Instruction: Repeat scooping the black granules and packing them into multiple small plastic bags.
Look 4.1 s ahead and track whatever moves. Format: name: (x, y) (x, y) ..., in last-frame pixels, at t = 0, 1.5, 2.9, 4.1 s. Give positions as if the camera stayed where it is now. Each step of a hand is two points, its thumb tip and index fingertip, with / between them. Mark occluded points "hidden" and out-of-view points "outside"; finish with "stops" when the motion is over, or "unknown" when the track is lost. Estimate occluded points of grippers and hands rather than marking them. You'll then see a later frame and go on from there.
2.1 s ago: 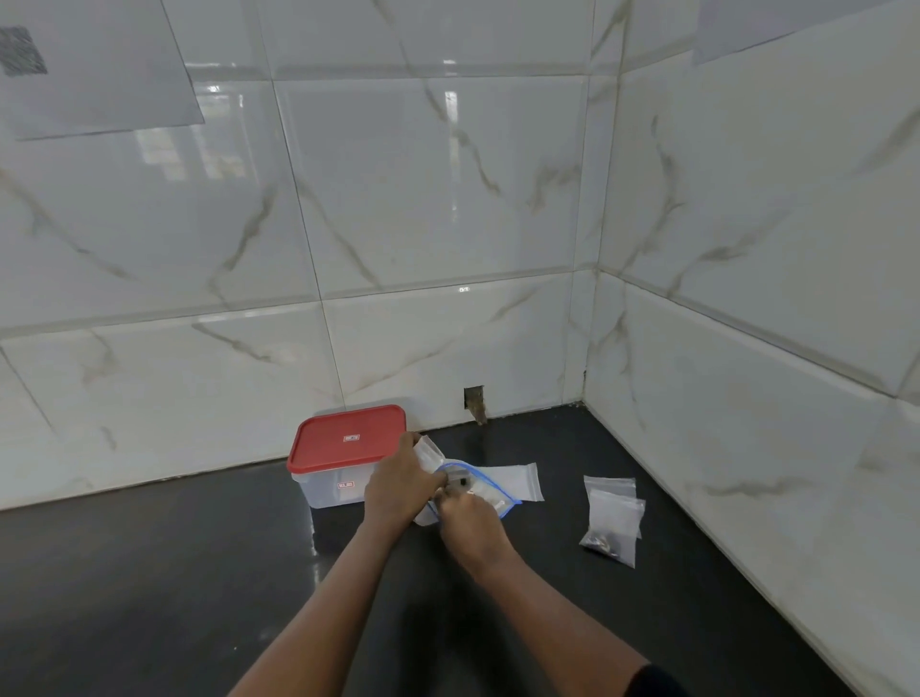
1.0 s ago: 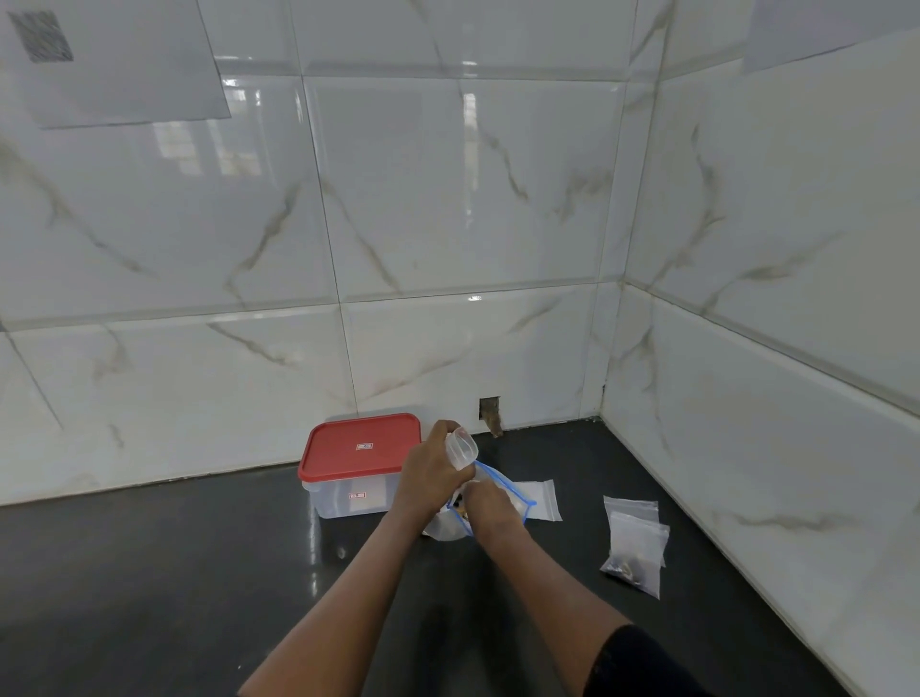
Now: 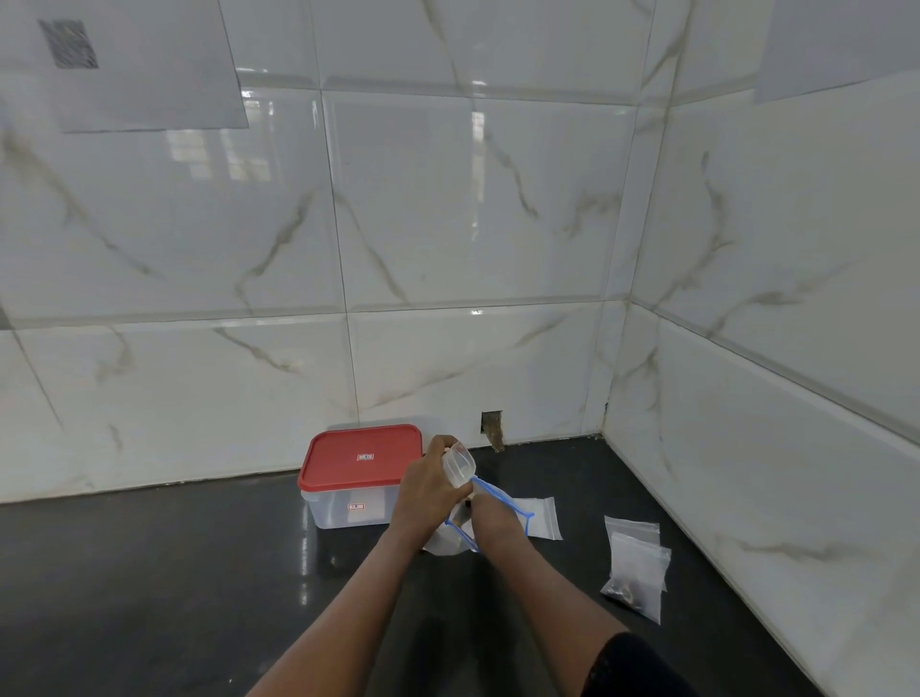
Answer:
large clear zip bag with blue seal: (471, 517) (462, 522) (455, 524) (505, 524)
small wooden spoon: hidden hidden (449, 528) (483, 531)
small clear plastic bag: (459, 466) (449, 471) (443, 473) (486, 479)
left hand: (476, 480)/(457, 442) (470, 480)/(447, 443) (461, 488)/(448, 450) (502, 494)/(493, 460)
right hand: (467, 500)/(468, 504) (460, 511)/(458, 508) (465, 510)/(468, 509) (516, 518)/(503, 519)

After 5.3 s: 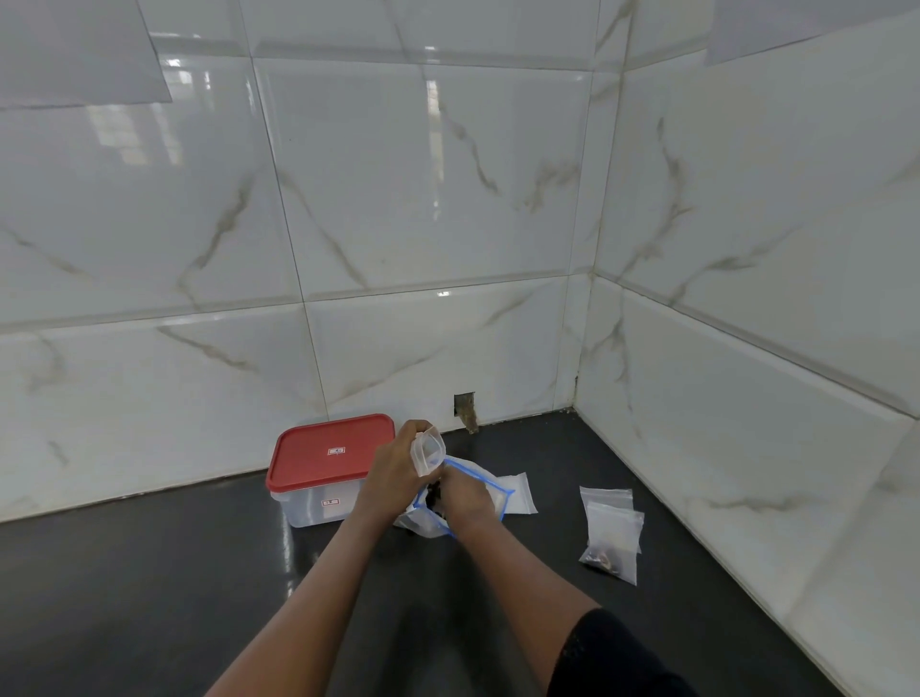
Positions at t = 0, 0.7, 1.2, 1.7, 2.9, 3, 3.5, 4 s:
right hand: (440, 468)/(432, 473) (435, 486)/(436, 485) (446, 503)/(445, 489) (454, 495)/(456, 487) (472, 478)/(472, 482) (474, 476)/(472, 481) (459, 478)/(461, 485) (458, 486)/(456, 483)

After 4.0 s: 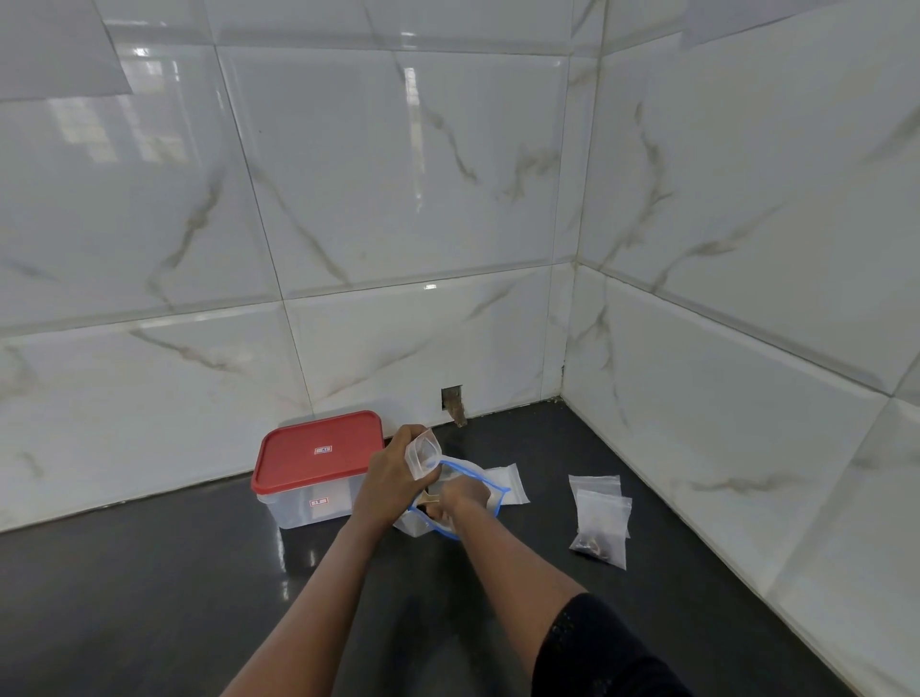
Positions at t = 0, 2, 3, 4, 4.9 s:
small wooden spoon: (428, 500) (426, 503) (420, 496) (417, 493) (462, 492)
right hand: (447, 480)/(444, 477) (437, 476)/(434, 479) (435, 463)/(440, 466) (427, 467)/(419, 472) (489, 484)/(486, 475)

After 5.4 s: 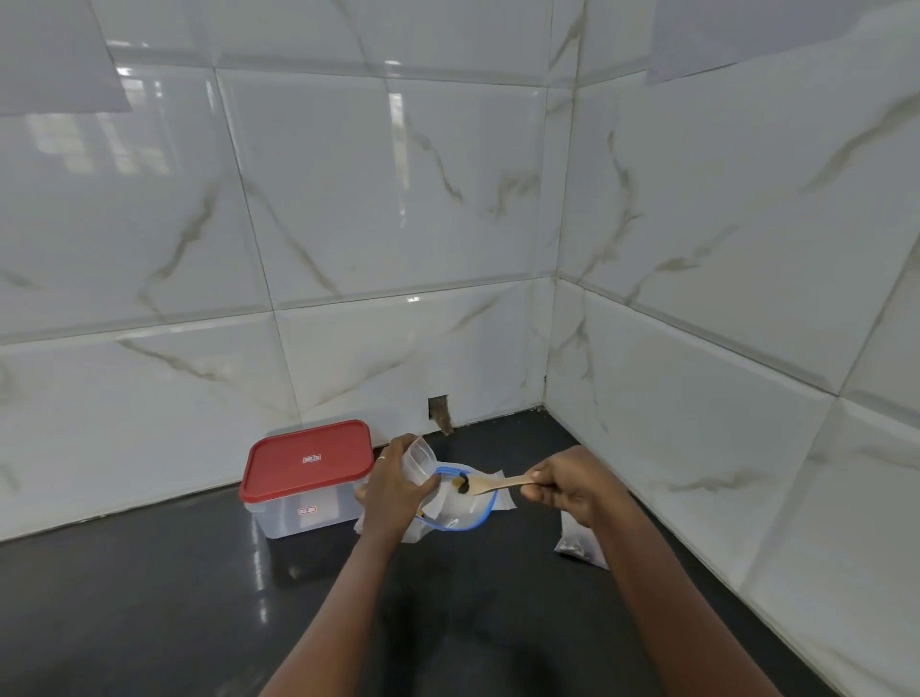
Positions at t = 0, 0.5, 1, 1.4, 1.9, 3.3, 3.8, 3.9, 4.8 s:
large clear zip bag with blue seal: (451, 503) (448, 503) (439, 491) (431, 496) (422, 505) (415, 508) (417, 501) (424, 501) (443, 494)
small wooden spoon: (497, 483) (443, 449) (470, 458) (442, 485) (411, 514) (406, 515) (409, 504) (411, 503) (490, 497)
small clear plastic bag: (418, 463) (416, 464) (406, 451) (402, 463) (393, 469) (392, 470) (390, 465) (395, 466) (415, 455)
left hand: (446, 474)/(417, 441) (444, 470)/(414, 443) (425, 457)/(401, 434) (421, 469)/(409, 449) (414, 476)/(397, 450) (416, 478)/(397, 449) (415, 474)/(396, 445) (420, 474)/(401, 447) (439, 468)/(415, 436)
right hand: (539, 481)/(523, 482) (463, 449)/(457, 429) (503, 448)/(489, 439) (428, 503)/(428, 498) (425, 495)/(425, 490) (414, 492)/(418, 496) (419, 487)/(418, 489) (416, 486)/(419, 487) (525, 494)/(512, 494)

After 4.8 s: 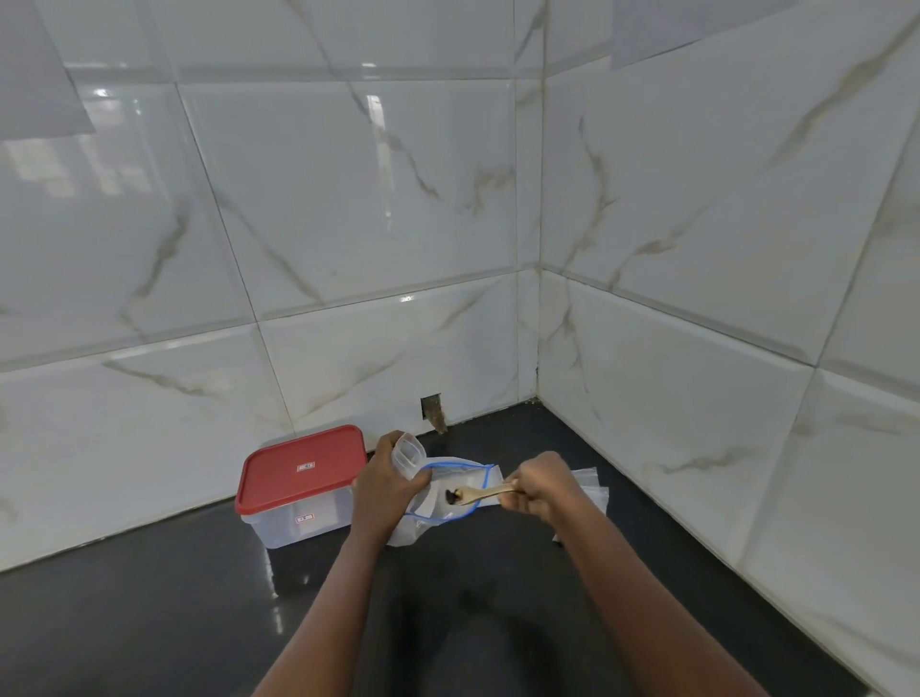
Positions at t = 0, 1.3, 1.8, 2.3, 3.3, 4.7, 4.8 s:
large clear zip bag with blue seal: (437, 493) (440, 488) (436, 490) (433, 519) (421, 519) stops
small wooden spoon: (483, 493) (433, 422) (466, 488) (440, 531) (473, 535) stops
small clear plastic bag: (408, 456) (405, 453) (395, 456) (416, 474) (506, 446) (513, 456) (517, 453)
left hand: (433, 467)/(407, 436) (432, 454)/(398, 429) (423, 460)/(396, 436) (430, 499)/(423, 460) (481, 421)/(487, 419) (495, 420)/(502, 427) (503, 419)/(509, 426)
right hand: (519, 487)/(505, 488) (466, 412)/(448, 397) (499, 468)/(493, 478) (456, 494)/(450, 504) (523, 423)/(521, 415) (524, 429)/(520, 428) (529, 426)/(524, 424)

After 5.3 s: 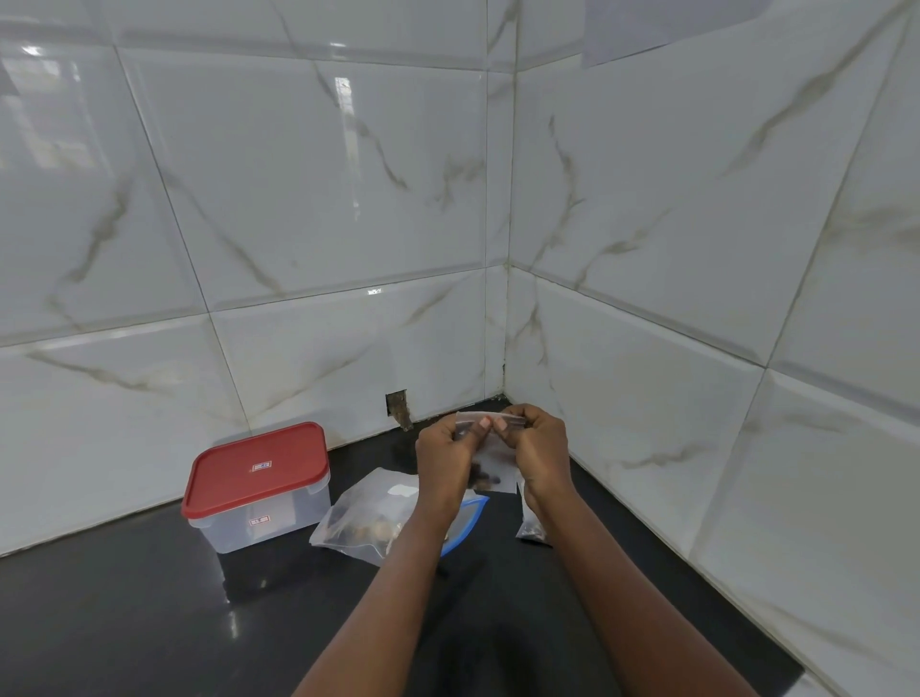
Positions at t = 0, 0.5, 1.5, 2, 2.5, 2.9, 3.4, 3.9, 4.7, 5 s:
small clear plastic bag: (490, 453) (504, 462) (557, 517) stops
small clear plastic bag: (451, 477) (451, 477) (451, 477) (451, 477) (455, 469) (459, 447) (461, 454) (447, 474) (447, 473) (452, 464)
left hand: (482, 418)/(486, 419) (479, 432)/(482, 435) (536, 504)/(526, 485) (490, 452)/(492, 431) (445, 498)/(442, 481) (468, 436)/(460, 458) (455, 444)/(464, 454) (436, 459)/(442, 474) (453, 440)/(440, 452) (467, 490)/(452, 421)
right hand: (493, 422)/(492, 419) (535, 436)/(528, 435) (577, 510)/(576, 513) (523, 469)/(520, 466) (458, 493)/(473, 483) (466, 466)/(467, 463) (462, 453)/(460, 452) (449, 461)/(444, 458) (450, 448)/(432, 437) (435, 460)/(442, 433)

